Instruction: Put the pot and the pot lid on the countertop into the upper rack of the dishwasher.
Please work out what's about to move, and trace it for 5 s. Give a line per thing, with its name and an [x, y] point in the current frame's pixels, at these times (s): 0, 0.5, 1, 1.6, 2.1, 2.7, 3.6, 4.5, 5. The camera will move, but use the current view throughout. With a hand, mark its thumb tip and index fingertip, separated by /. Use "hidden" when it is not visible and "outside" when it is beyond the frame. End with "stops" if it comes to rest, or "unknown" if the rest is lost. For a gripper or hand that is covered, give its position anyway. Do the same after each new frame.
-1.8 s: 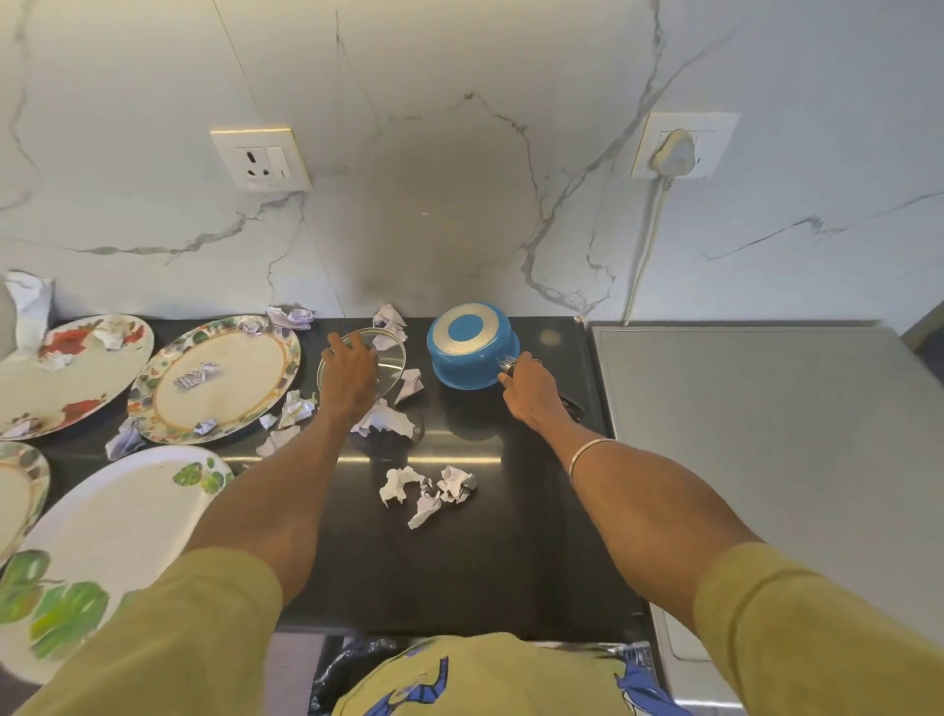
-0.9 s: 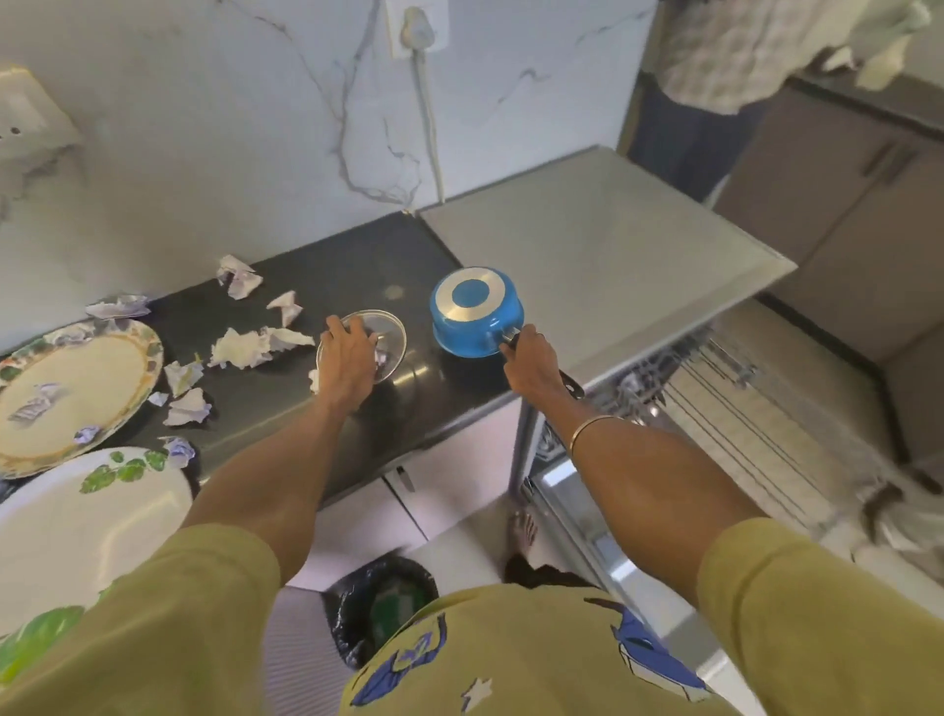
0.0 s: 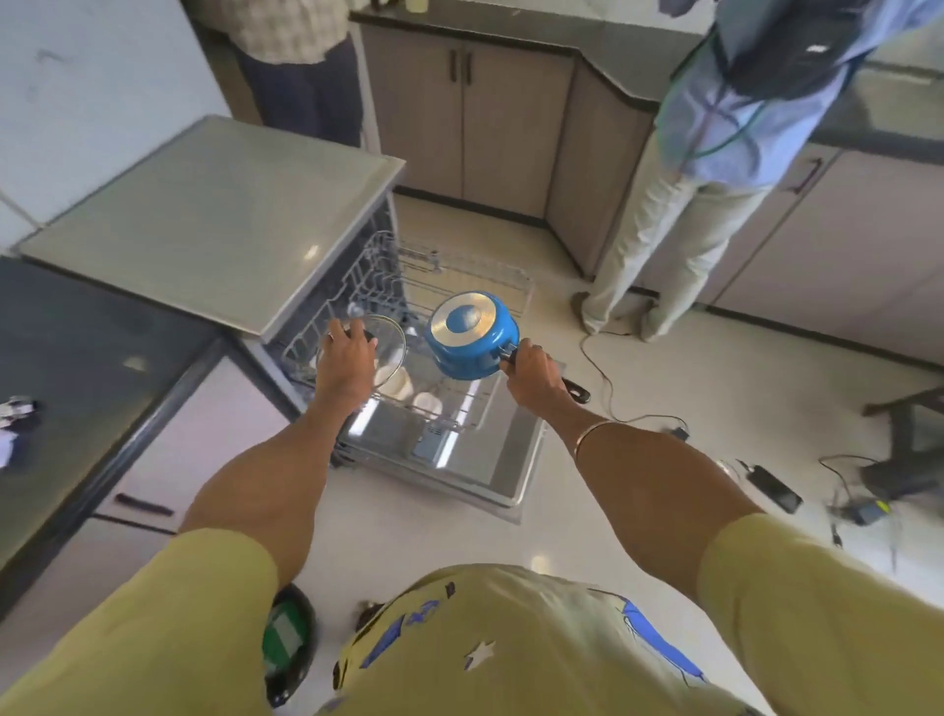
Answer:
blue saucepan: [472, 335] [610, 324] [579, 255] [496, 216] [470, 198] [416, 229] [402, 266] [408, 250] [429, 227]
glass pot lid: [364, 351] [484, 348] [476, 305] [441, 300] [465, 295] [463, 306] [450, 311] [455, 304] [467, 289]
left hand: [368, 343]/[354, 334] [493, 343]/[479, 332] [483, 298]/[470, 288] [443, 292]/[423, 288] [459, 293]/[445, 299] [482, 313]/[461, 302] [479, 319]/[456, 310] [478, 312]/[455, 303] [474, 302]/[448, 297]
right hand: [513, 365]/[521, 357] [619, 361]/[632, 359] [593, 296]/[602, 293] [507, 254]/[514, 255] [483, 233]/[481, 235] [436, 258]/[438, 260] [427, 298]/[423, 297] [437, 276]/[437, 275] [450, 265]/[446, 266]

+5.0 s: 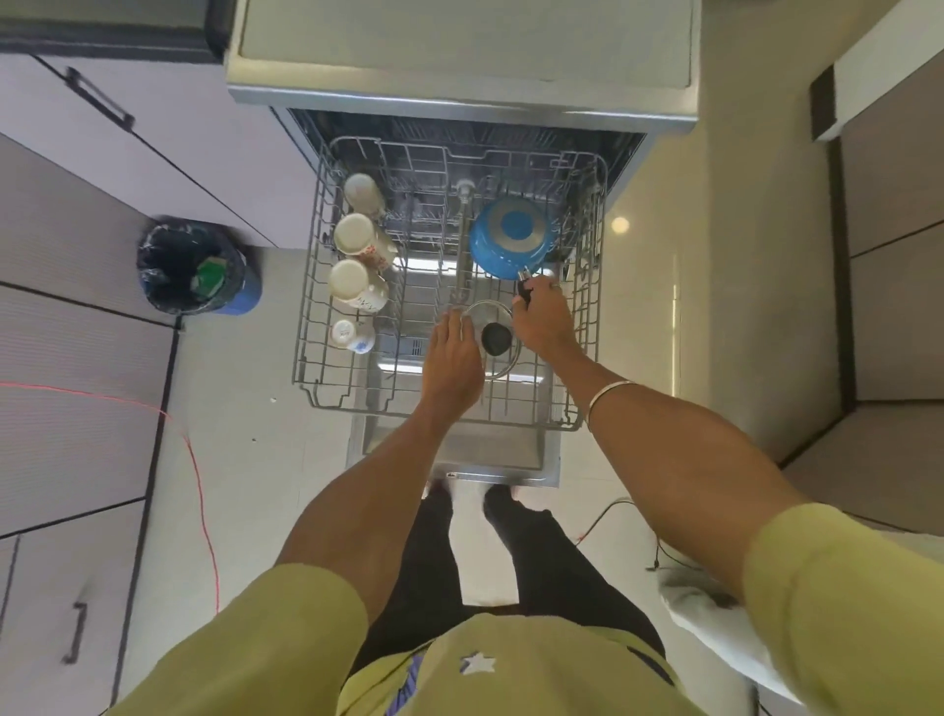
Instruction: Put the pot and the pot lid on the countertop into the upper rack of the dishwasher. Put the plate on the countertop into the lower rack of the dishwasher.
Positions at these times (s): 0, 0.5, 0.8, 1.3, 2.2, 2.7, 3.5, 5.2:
blue saucepan: [512, 238] [498, 129] stops
glass pot lid: [488, 338] [492, 331] [499, 116] stops
upper dishwasher rack: [454, 281] [454, 281] [454, 281] [455, 285] [458, 251] [461, 205] [467, 144] [463, 161]
lower dishwasher rack: hidden hidden hidden hidden hidden hidden [455, 261] [466, 220]
left hand: [465, 357]/[462, 316] [408, 399]/[410, 359] [371, 441]/[380, 403] [401, 426]/[405, 405] [403, 371]/[411, 346] [418, 296]/[422, 273] [435, 205]/[422, 179] [452, 221]/[453, 225]
right hand: [521, 298]/[526, 292] [479, 368]/[475, 369] [467, 437]/[466, 415] [462, 427]/[460, 405] [460, 363]/[457, 351] [472, 295]/[469, 276] [476, 218]/[496, 192] [488, 227]/[485, 224]

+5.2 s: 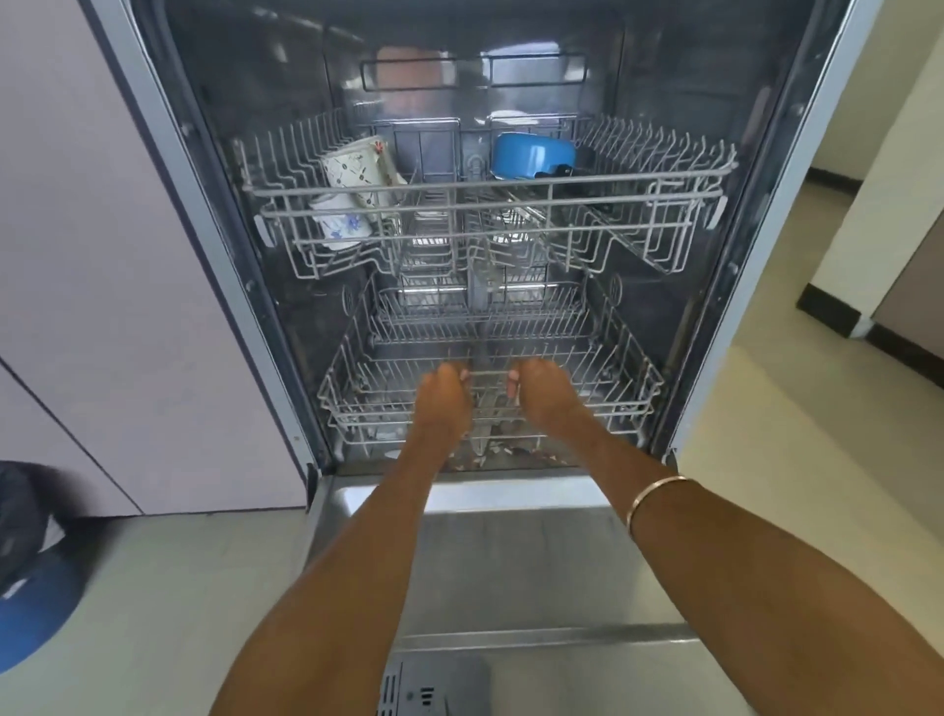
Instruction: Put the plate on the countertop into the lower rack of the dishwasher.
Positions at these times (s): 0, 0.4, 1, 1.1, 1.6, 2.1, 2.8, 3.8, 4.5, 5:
lower dishwasher rack: [487, 369] [485, 370] [487, 417] [491, 428] [494, 465] [504, 541] [504, 602] [500, 561] stops
left hand: [460, 377]/[462, 385] [457, 388]/[470, 396] [451, 489]/[460, 471] [451, 512]/[460, 491] [450, 614]/[460, 654] outside outside unknown
right hand: [524, 388]/[517, 386] [527, 397]/[518, 377] [543, 491]/[531, 471] [558, 515]/[536, 492] [586, 630]/[569, 652] outside outside unknown

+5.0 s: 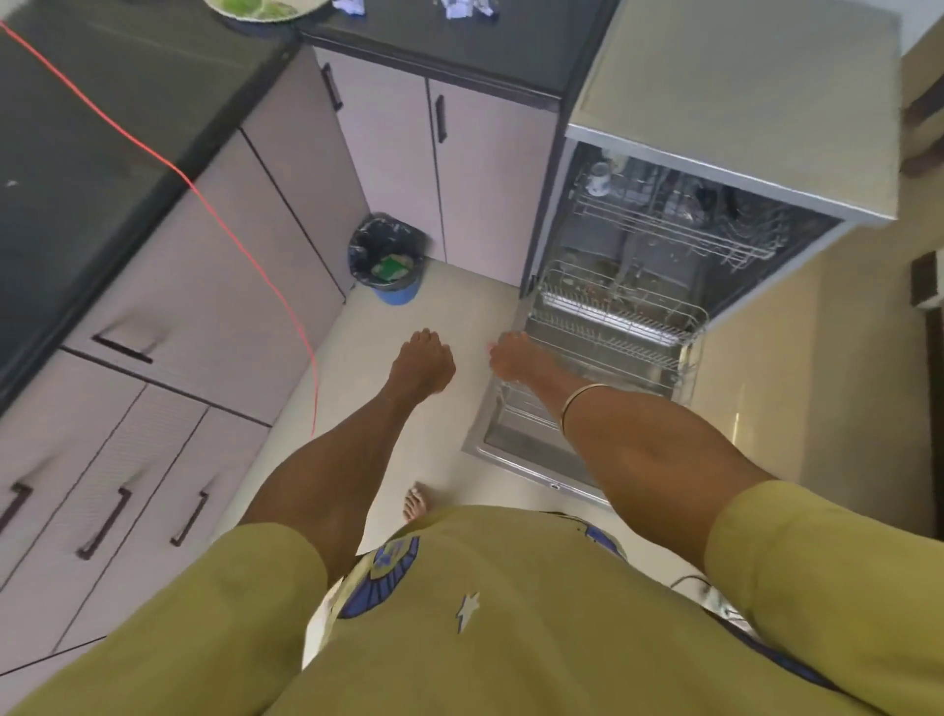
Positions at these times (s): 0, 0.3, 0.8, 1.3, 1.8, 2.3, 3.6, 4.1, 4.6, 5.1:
white plate with green leaves: [265, 6] [265, 6] [265, 6] [265, 6] [265, 6] [265, 6] [278, 0] outside outside outside
left hand: [439, 347]/[428, 341] [347, 302]/[345, 306] [325, 203]/[327, 210] [333, 70]/[337, 88] outside outside outside outside outside outside
right hand: [497, 354]/[505, 350] [433, 313]/[446, 308] [409, 213]/[419, 209] [411, 82]/[420, 89] outside outside outside outside outside outside

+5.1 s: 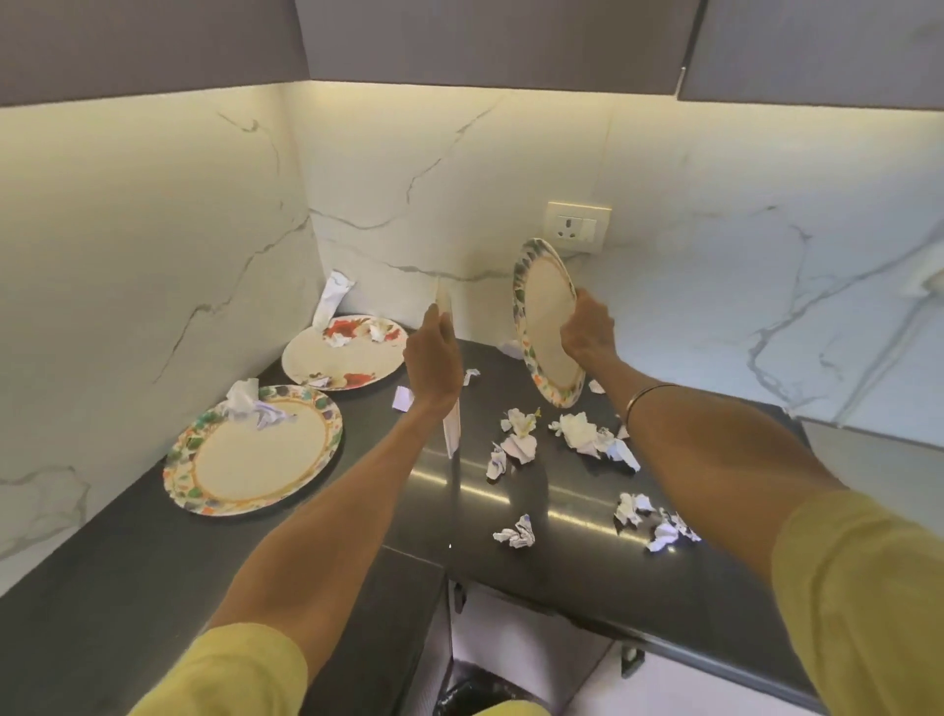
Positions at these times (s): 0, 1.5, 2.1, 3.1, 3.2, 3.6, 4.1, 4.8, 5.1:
white plate with green leaves: [448, 369] outside outside hidden hidden hidden hidden outside outside
cream plate with patterned rim: [547, 322] outside outside hidden hidden hidden hidden outside outside
left hand: [439, 313]/[443, 320] outside outside unknown
right hand: [569, 319]/[573, 298] outside unknown

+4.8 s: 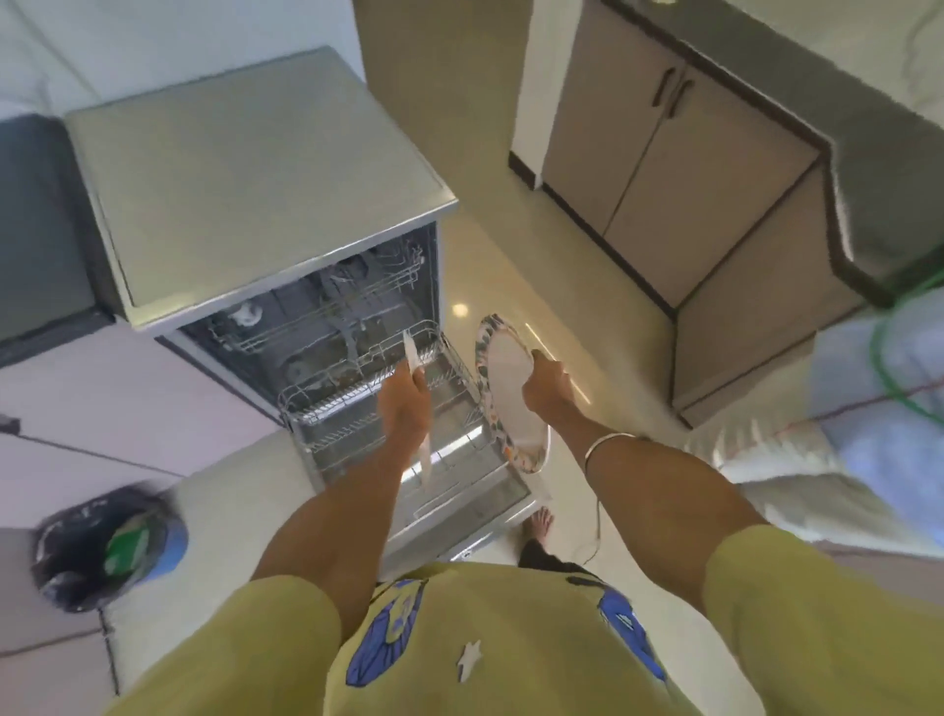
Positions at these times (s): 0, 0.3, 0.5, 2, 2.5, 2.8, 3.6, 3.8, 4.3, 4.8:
white plate with green leaves: [417, 402] [437, 404] [452, 408] [446, 402] [450, 402] [451, 394] [464, 425] stops
cream plate with patterned rim: [512, 391] [526, 368] [529, 373] [470, 392] [472, 390] [479, 401] stops
left hand: [416, 367]/[414, 376] [431, 379]/[425, 382] [447, 389]/[429, 387] [464, 424]/[455, 425] [473, 423]/[455, 425] [472, 417]/[458, 420] [458, 433]/[451, 437] [439, 448]/[431, 452] [363, 560]/[351, 568] outside
right hand: [544, 382]/[532, 362] [541, 357]/[530, 345] [536, 361]/[529, 349] [481, 403]/[479, 386] [478, 405]/[492, 384] [491, 385]/[500, 361] [484, 393]/[483, 395] [468, 408]/[462, 403] [401, 510]/[402, 499] [256, 702]/[254, 666]

